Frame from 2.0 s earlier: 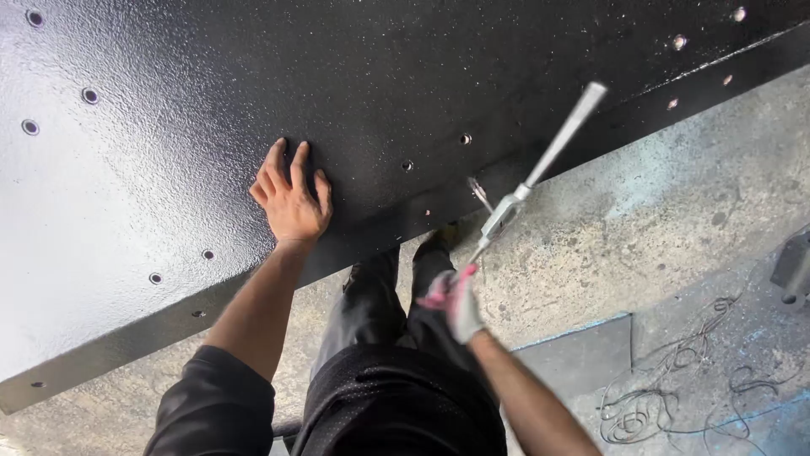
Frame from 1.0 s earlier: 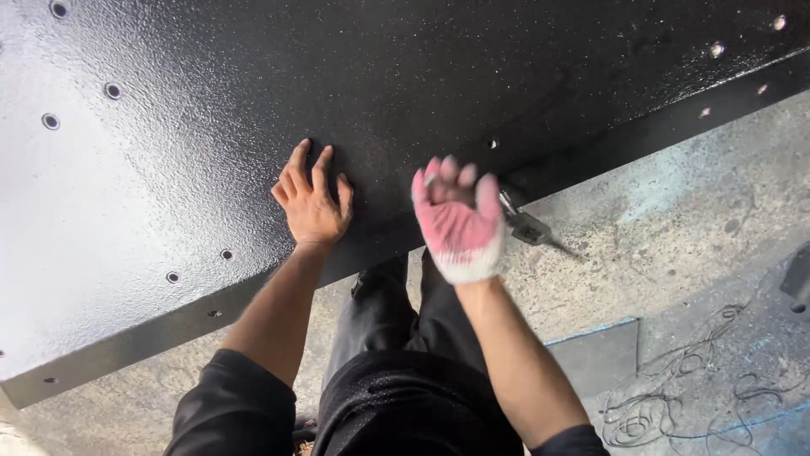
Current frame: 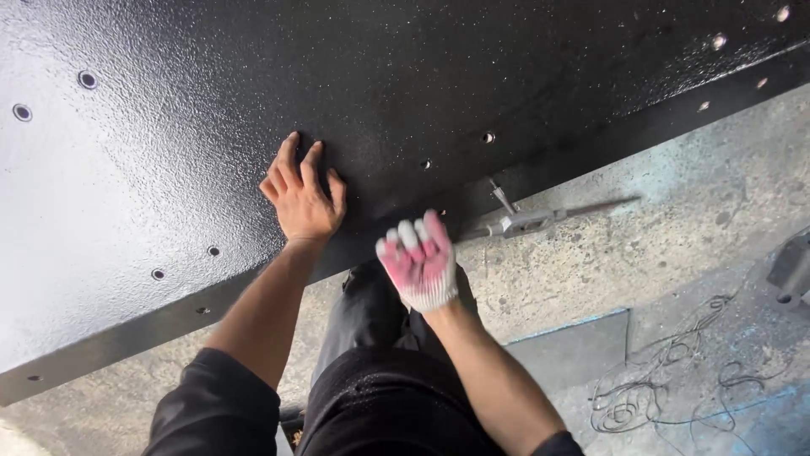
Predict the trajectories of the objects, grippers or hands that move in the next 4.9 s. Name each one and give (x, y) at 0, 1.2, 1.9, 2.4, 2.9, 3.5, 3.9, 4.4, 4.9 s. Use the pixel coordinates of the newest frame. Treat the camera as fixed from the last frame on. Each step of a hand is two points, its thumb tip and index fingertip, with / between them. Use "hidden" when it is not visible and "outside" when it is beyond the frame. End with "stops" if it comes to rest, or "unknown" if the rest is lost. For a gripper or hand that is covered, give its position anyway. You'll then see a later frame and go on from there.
metal T-handle tap wrench with tap: (525, 222) (527, 218) (518, 221) (516, 208) (516, 227) (520, 226) (515, 225) (509, 224) (513, 219)
right hand: (434, 210)/(433, 252) (504, 115)/(490, 129) (557, 248)/(578, 237) (499, 107)/(478, 155) (599, 219)/(568, 232) (369, 278)/(380, 252) (563, 231)/(562, 248) (463, 284)/(458, 265) (436, 290)/(436, 251)

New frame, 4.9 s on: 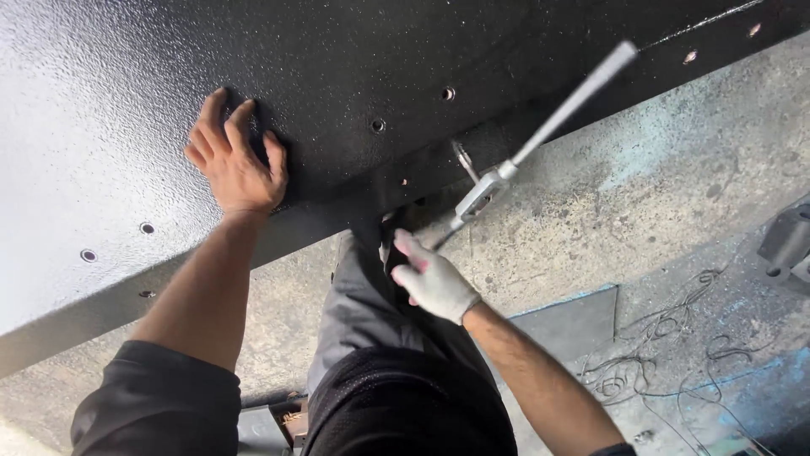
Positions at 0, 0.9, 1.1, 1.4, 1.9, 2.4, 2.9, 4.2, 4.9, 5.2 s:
metal T-handle tap wrench with tap: (481, 193) (488, 184) (488, 186) (489, 189) (481, 193) (474, 198) (488, 181) (430, 210) (432, 203) (415, 203)
left hand: (268, 135)/(246, 100) (266, 133)/(244, 97) (266, 132)/(243, 96) (265, 133)/(243, 96) (268, 137)/(244, 99) (268, 140)/(244, 102) (269, 134)/(246, 96) (278, 118)/(254, 79) (277, 114)/(253, 74) (279, 112)/(255, 73)
right hand: (398, 271)/(401, 230) (504, 179)/(462, 177) (500, 154)/(467, 160) (480, 169)/(476, 168) (480, 183)/(476, 157) (500, 207)/(544, 181) (467, 185)/(473, 164) (415, 216)/(420, 169) (413, 189)/(417, 181) (429, 176)/(409, 170)

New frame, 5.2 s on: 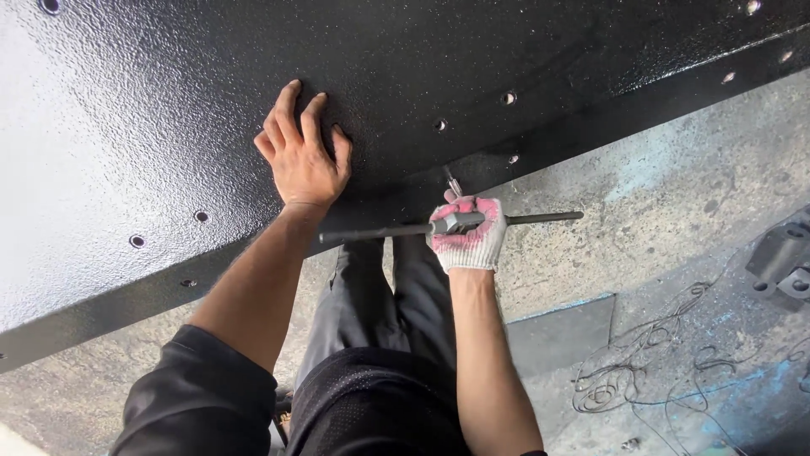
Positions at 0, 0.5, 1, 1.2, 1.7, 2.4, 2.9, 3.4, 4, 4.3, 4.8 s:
metal T-handle tap wrench with tap: (461, 223) (462, 203) (465, 192) (464, 197) (481, 210) (486, 208) (486, 209) (488, 201) (491, 233) (501, 224) (489, 251)
left hand: (337, 133)/(320, 95) (406, 228)/(389, 204) (408, 215)/(398, 190) (404, 217)/(402, 185) (416, 251)/(406, 236) (456, 208)/(472, 184) (405, 233)/(378, 234) (329, 98)/(314, 90) (308, 160)/(296, 133) (315, 167)/(301, 142) (308, 169)/(294, 139)
right hand: (476, 198)/(454, 191) (485, 174)/(454, 180) (451, 203)/(477, 165) (451, 205)/(464, 182) (480, 181)/(464, 180) (461, 213)/(465, 198) (491, 233)/(499, 231) (446, 259)/(438, 275) (527, 137)/(553, 152) (461, 274)/(466, 293) (569, 112)/(519, 103)

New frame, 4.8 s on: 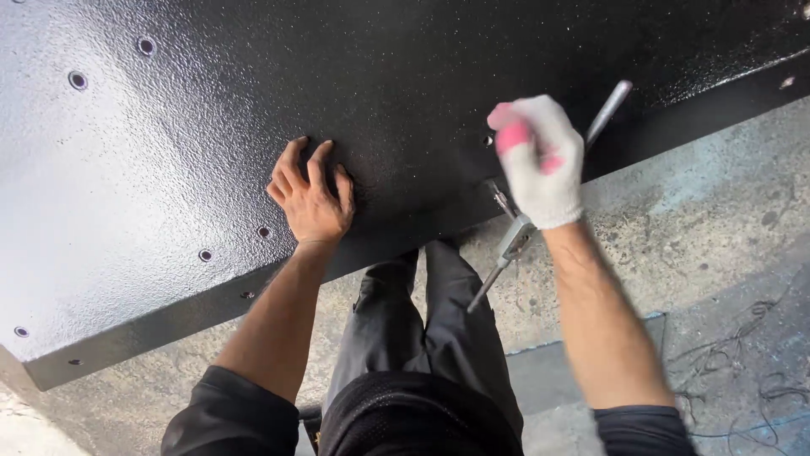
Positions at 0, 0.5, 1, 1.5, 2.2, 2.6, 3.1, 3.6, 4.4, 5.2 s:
metal T-handle tap wrench with tap: (516, 236) (522, 209) (522, 133) (513, 215) (538, 101) (518, 210) (526, 206) (517, 199) (513, 199) (514, 189)
left hand: (339, 171)/(326, 143) (338, 163)/(323, 134) (351, 168)/(337, 142) (334, 159)/(325, 136) (343, 159)/(330, 134) (337, 157)/(326, 134) (345, 158)/(332, 136) (331, 154)/(320, 129) (332, 150)/(319, 126) (339, 150)/(326, 126)
right hand: (589, 92)/(540, 89) (472, 262)/(467, 265) (559, 119)/(522, 96) (506, 134)/(569, 134) (562, 70)/(550, 76) (515, 117)/(569, 109) (461, 249)/(465, 269) (426, 213)/(412, 233) (451, 48)/(440, 80) (507, 153)/(498, 120)

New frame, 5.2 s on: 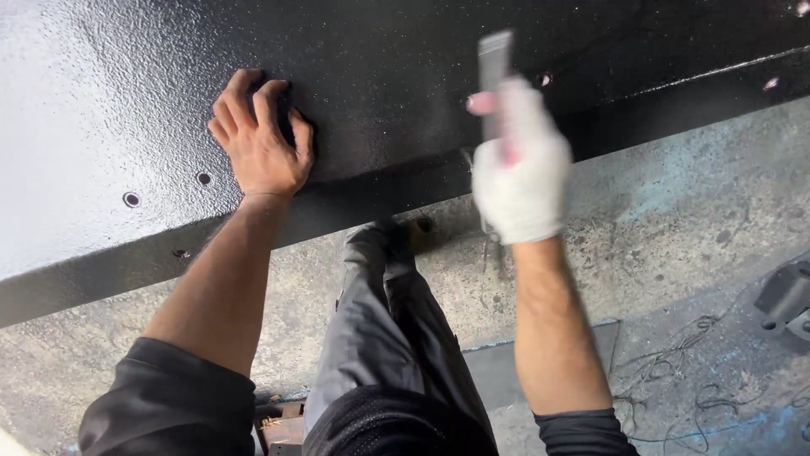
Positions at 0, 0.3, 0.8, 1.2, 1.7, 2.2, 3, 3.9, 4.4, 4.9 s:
metal T-handle tap wrench with tap: (496, 190) (499, 198) (502, 211) (495, 206) (509, 199) (502, 200) (504, 196) (486, 198) (501, 192) (498, 197)
right hand: (493, 147)/(488, 106) (470, 268)/(467, 238) (409, 266)/(400, 207) (532, 204)/(523, 205) (422, 224)/(423, 225) (515, 186)/(501, 184) (501, 209)/(508, 197) (469, 203)/(481, 165) (512, 181)/(479, 161) (486, 200)/(469, 179)

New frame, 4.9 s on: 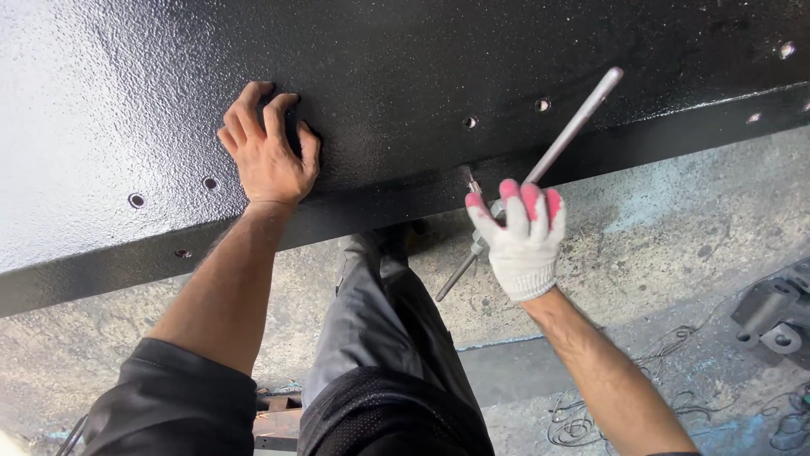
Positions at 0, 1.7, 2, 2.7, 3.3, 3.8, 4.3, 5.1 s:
metal T-handle tap wrench with tap: (496, 218) (431, 268) (466, 247) (554, 203) (549, 171) (551, 164) (552, 161) (558, 130)
right hand: (484, 220)/(470, 200) (429, 289)/(434, 276) (463, 261)/(469, 248) (552, 211)/(564, 170) (551, 173)/(536, 134) (551, 172)/(551, 152) (562, 166)/(552, 150) (523, 133)/(533, 132)

